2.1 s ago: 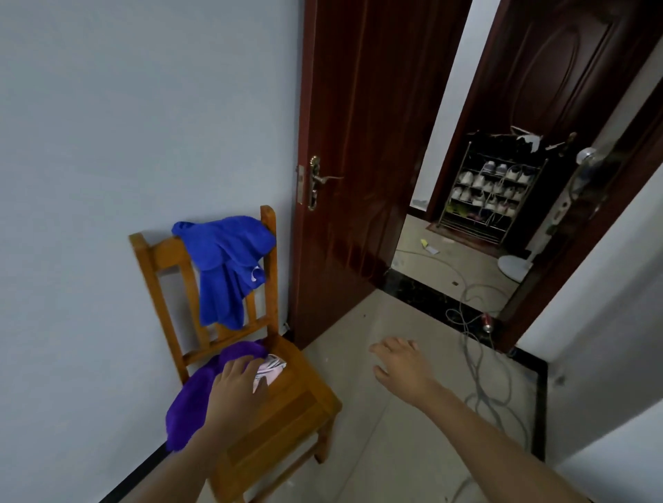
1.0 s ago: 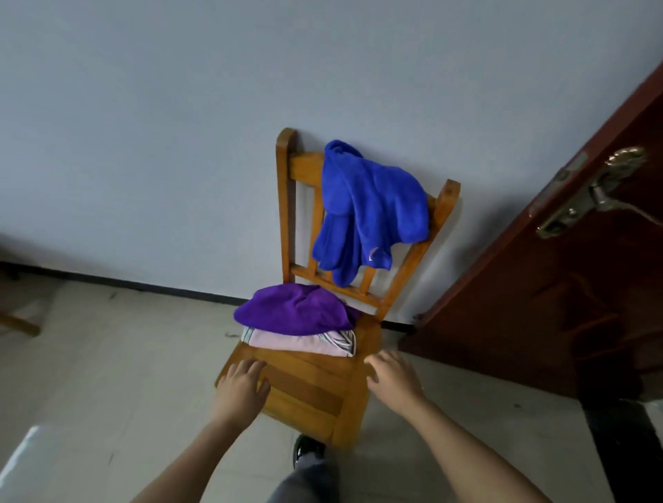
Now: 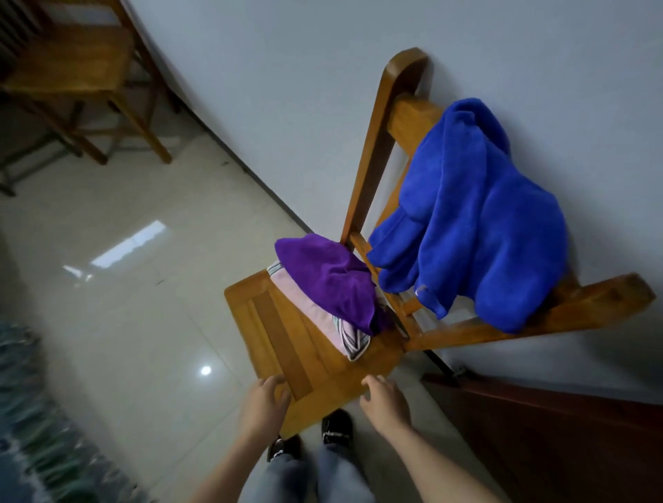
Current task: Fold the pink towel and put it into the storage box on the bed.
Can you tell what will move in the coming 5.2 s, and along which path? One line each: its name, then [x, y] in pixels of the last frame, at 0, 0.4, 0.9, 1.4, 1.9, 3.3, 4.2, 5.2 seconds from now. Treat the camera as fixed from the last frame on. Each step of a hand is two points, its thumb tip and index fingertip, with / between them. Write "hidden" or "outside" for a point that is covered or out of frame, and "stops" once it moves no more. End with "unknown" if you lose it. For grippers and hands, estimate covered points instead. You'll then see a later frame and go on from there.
pink towel with striped border: [319, 314] [319, 314] [311, 314] [306, 353] [250, 367] [130, 306] outside [145, 310]
purple towel: [331, 278] [331, 278] [331, 278] [305, 318] outside stops
left hand: [287, 383]/[282, 372] [286, 361]/[282, 355] [287, 372]/[285, 367] [305, 352]/[306, 340] [241, 310]/[239, 315] unknown
right hand: [361, 390]/[360, 381] [346, 360]/[349, 345] [344, 349]/[344, 346] [322, 337]/[320, 342] [237, 290]/[222, 287] [267, 194]/[259, 185] outside [210, 182]/[118, 127]

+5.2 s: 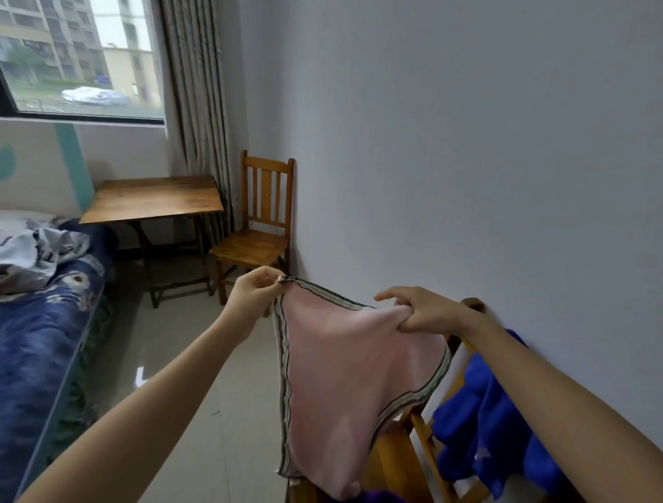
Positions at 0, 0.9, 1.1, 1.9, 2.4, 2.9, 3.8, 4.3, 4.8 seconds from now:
pink towel with striped border: [342, 373] [331, 338] [338, 308] [408, 417] outside outside outside outside outside
left hand: [289, 283]/[287, 283] [257, 239]/[254, 239] [259, 212]/[256, 210] [283, 350]/[283, 349] outside outside [299, 463]/[301, 461] [303, 475]/[298, 468] [302, 467]/[303, 464]
right hand: [399, 325]/[372, 300] [425, 288]/[428, 287] [440, 239]/[442, 233] [519, 333]/[525, 331] outside outside [411, 465]/[412, 465] [409, 471]/[411, 473] [410, 470]/[411, 460]

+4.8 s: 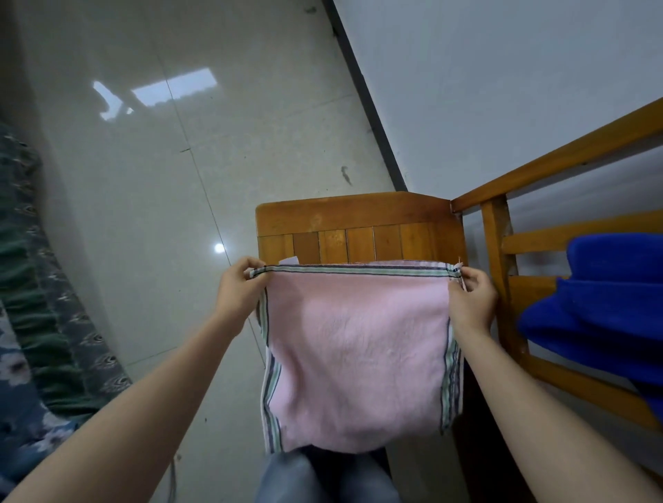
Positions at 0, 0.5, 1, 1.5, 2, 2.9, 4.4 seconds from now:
pink towel with striped border: [360, 355] [330, 418] outside [334, 347] [357, 353] [357, 314] [344, 280]
left hand: [270, 272]/[268, 273] [183, 370]/[190, 348] outside [169, 408]/[169, 418] [233, 430]/[236, 417] [261, 264]/[255, 255] [313, 262]/[299, 226]
right hand: [452, 283]/[458, 267] [481, 342]/[488, 347] unknown

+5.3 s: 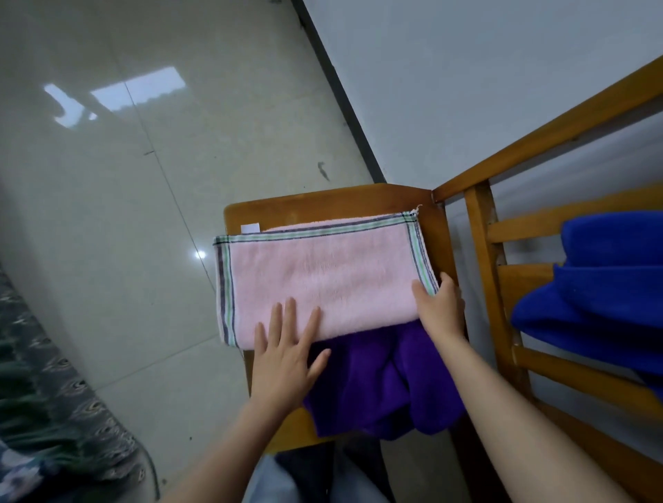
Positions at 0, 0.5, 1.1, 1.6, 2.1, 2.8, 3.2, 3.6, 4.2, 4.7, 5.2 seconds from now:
pink towel with striped border: [326, 280] [328, 275] [284, 269] [268, 272] [267, 277] [276, 275] [272, 278] [277, 274] [280, 287] hidden hidden
left hand: [328, 345]/[311, 303] [326, 333]/[315, 294] [251, 316]/[223, 296] [247, 323]/[241, 306] [208, 304]/[217, 297] [272, 270]/[249, 237] [271, 344]/[260, 302] [265, 350]/[263, 306] [249, 356]/[235, 299] unknown
right hand: [414, 278]/[441, 268] [423, 266]/[424, 266] [280, 285]/[288, 286] [223, 292]/[231, 286] [258, 283]/[257, 265] [276, 273]/[280, 230] [311, 323]/[306, 289] [308, 330]/[295, 292] [343, 328]/[322, 299] unknown

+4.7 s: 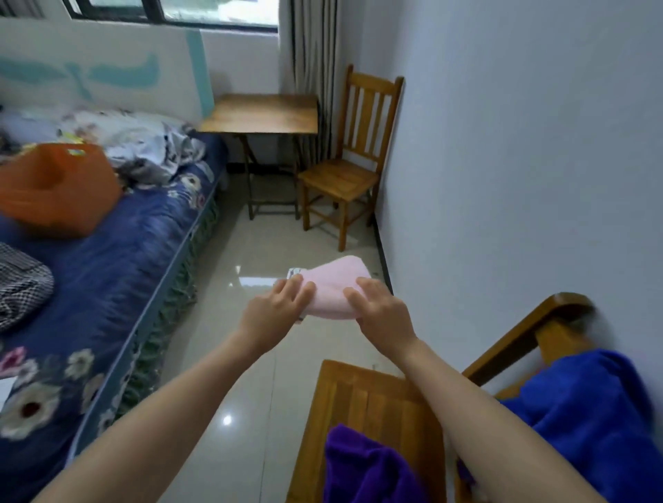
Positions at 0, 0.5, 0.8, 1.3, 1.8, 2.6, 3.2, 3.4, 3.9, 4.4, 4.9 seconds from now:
pink towel with striped border: [331, 288] [164, 237] outside [62, 185] [189, 147] [259, 131] [214, 105] [188, 107] [103, 99] [81, 98] [48, 96]
left hand: [286, 332]/[301, 290] [84, 257]/[89, 219] outside outside [147, 140]/[149, 125] [233, 128]/[247, 119] [202, 129]/[204, 113] [180, 144]/[177, 114] [94, 129]/[94, 117] [64, 119]/[66, 109] [31, 118]/[28, 110]
right hand: [360, 317]/[350, 292] [211, 252]/[174, 224] [61, 216]/[4, 186] [119, 170]/[81, 149] [232, 142]/[213, 129] [276, 131]/[270, 121] [234, 115]/[223, 107] [206, 121]/[195, 114] [128, 115]/[114, 112] [104, 112]/[91, 110] [62, 110]/[50, 111]

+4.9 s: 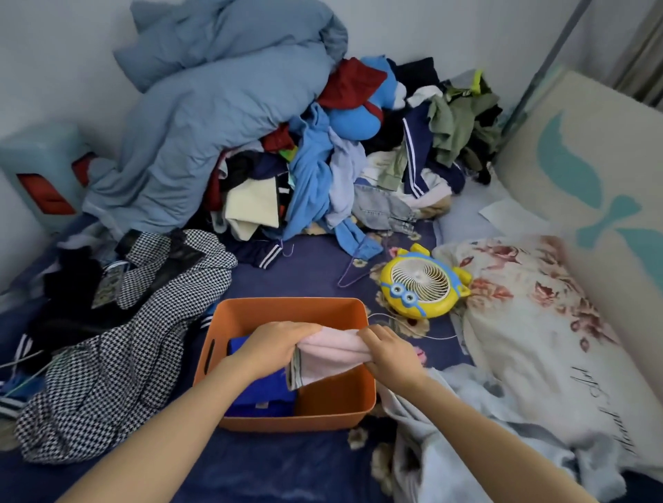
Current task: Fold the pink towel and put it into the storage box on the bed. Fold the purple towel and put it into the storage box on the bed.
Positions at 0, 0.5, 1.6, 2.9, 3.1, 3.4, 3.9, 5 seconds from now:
pink towel with striped border: [327, 354] [328, 312] [324, 367] [342, 420] [342, 420] hidden hidden hidden
left hand: [292, 334]/[320, 314] [300, 324]/[315, 309] [307, 380]/[313, 364] [117, 495]/[88, 449] outside unknown
right hand: [365, 349]/[359, 329] [352, 355]/[352, 334] [345, 367]/[345, 355] [248, 368]/[217, 335] [134, 455]/[75, 431] outside unknown

